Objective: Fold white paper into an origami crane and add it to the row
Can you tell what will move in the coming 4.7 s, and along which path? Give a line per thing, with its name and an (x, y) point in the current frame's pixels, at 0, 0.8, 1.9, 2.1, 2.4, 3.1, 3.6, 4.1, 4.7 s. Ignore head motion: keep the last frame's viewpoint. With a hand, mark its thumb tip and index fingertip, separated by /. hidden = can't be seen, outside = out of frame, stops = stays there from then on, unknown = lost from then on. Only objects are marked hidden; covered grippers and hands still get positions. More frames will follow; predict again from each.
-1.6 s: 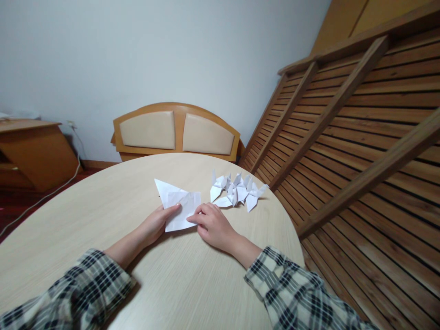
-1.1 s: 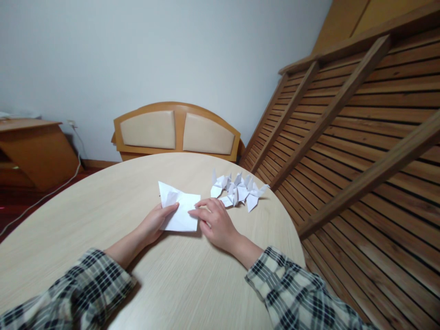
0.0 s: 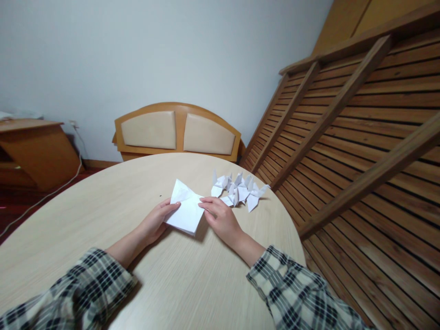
partly folded white origami paper: (185, 208) (184, 205) (185, 201) (186, 202) (187, 204) (192, 203) (190, 204) (194, 199) (196, 199)
left hand: (185, 204)/(187, 202) (184, 206)/(186, 200) (186, 211)/(187, 205) (186, 213)/(188, 207) (189, 216)/(192, 209) (194, 216)/(197, 218) (195, 217)/(198, 220) (194, 217)/(198, 219) (197, 225)/(198, 231)
right hand: (206, 210)/(196, 207) (200, 218)/(198, 213) (202, 214)/(195, 214) (201, 214)/(197, 212) (198, 213)/(198, 214) (201, 209)/(209, 209) (202, 204)/(209, 208) (202, 203)/(207, 214) (209, 196)/(216, 209)

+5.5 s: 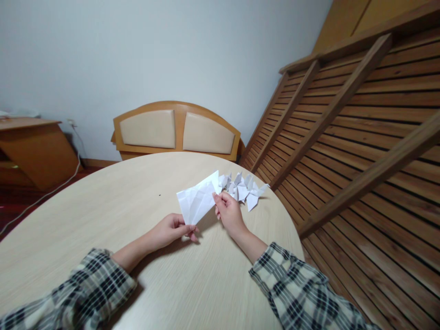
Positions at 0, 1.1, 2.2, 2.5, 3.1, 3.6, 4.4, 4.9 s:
partly folded white origami paper: (199, 198) (199, 194) (204, 192) (207, 189) (198, 200) (199, 198) stops
left hand: (198, 227)/(199, 235) (194, 219)/(194, 224) (188, 212)/(184, 212) (188, 213)/(183, 215) (193, 221)/(193, 219) (192, 213)/(193, 213) (195, 213)/(192, 220) (199, 221)/(198, 228)
right hand: (213, 193)/(218, 206) (212, 205)/(214, 203) (217, 207)/(215, 207) (218, 204)/(218, 203) (213, 205)/(213, 203) (209, 198)/(213, 202) (211, 196)/(215, 200) (214, 194)/(219, 186)

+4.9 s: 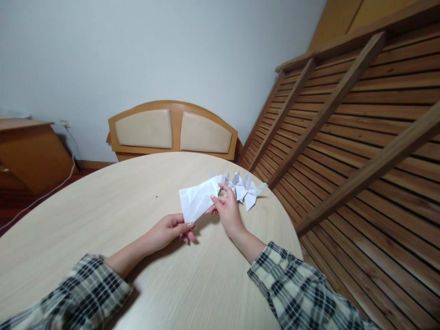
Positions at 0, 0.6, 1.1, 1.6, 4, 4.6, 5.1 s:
partly folded white origami paper: (198, 199) (199, 197) (191, 208) (190, 200) (194, 208) (193, 210) (192, 213)
left hand: (195, 224)/(195, 231) (197, 228)/(194, 241) (196, 229)/(192, 234) (196, 222)/(192, 230) (180, 207)/(184, 193) (191, 212)/(186, 198) (192, 215)/(189, 219)
right hand: (211, 195)/(217, 187) (203, 201)/(201, 209) (193, 211)/(194, 223) (191, 214)/(194, 230) (193, 213)/(197, 224) (189, 221)/(190, 230) (187, 226)/(187, 233)

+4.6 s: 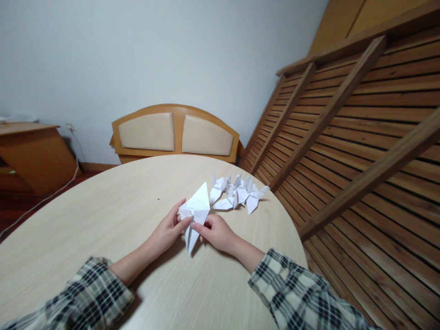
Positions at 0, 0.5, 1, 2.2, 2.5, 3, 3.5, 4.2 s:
partly folded white origami paper: (195, 214) (194, 216) (192, 217) (197, 213) (197, 214) (201, 208) (205, 203) (207, 201)
left hand: (193, 215)/(188, 201) (194, 219)/(191, 222) (191, 213)/(188, 223) (196, 221)/(193, 238) (195, 222)/(190, 239) (198, 226)/(188, 244) (197, 224)/(188, 241) (195, 221)/(188, 237)
right hand: (191, 224)/(191, 234) (189, 230)/(189, 236) (191, 221)/(200, 236) (200, 207)/(203, 222) (201, 207)/(203, 220) (206, 202)/(206, 214) (211, 198)/(211, 211) (213, 196)/(213, 209)

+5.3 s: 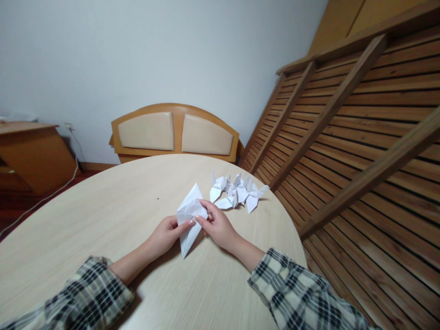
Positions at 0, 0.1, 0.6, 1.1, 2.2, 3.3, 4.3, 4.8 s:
partly folded white origami paper: (191, 215) (191, 216) (191, 217) (191, 216) (194, 221) (193, 224) (194, 221) (193, 220)
left hand: (195, 222)/(195, 232) (196, 222)/(195, 231) (194, 218)/(196, 227) (183, 215)/(194, 218) (194, 218)/(189, 235) (196, 226)/(196, 232) (193, 215)/(190, 228) (190, 211)/(190, 222)
right hand: (195, 216)/(195, 201) (196, 216)/(195, 201) (199, 218)/(188, 211) (201, 219)/(187, 215) (197, 215)/(193, 216) (196, 219)/(190, 218) (200, 213)/(193, 212) (201, 212)/(195, 209)

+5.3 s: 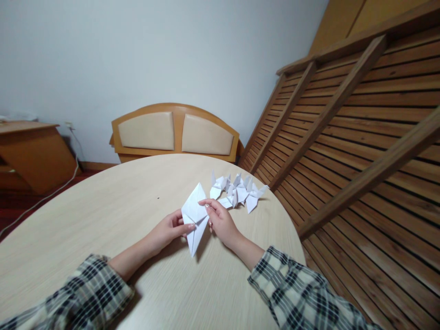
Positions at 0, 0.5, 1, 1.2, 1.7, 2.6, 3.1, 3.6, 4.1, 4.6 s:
partly folded white origami paper: (195, 216) (188, 221) (194, 223) (194, 221) (185, 215) (186, 211) (185, 211) (187, 211) (184, 209) (184, 208)
left hand: (197, 226)/(198, 218) (188, 209)/(195, 217) (196, 222)/(197, 226) (196, 222)/(197, 224) (189, 210)/(190, 209) (181, 203)/(188, 208) (182, 203)/(189, 212) (185, 207)/(190, 221) (181, 204)/(187, 207) (180, 207)/(187, 206)
right hand: (205, 206)/(199, 205) (199, 211)/(190, 212) (201, 208)/(201, 207) (202, 208)/(202, 204) (194, 220)/(191, 211) (188, 228)/(190, 209) (191, 220)/(192, 210) (198, 209)/(198, 211) (193, 217)/(194, 210) (191, 222)/(193, 210)

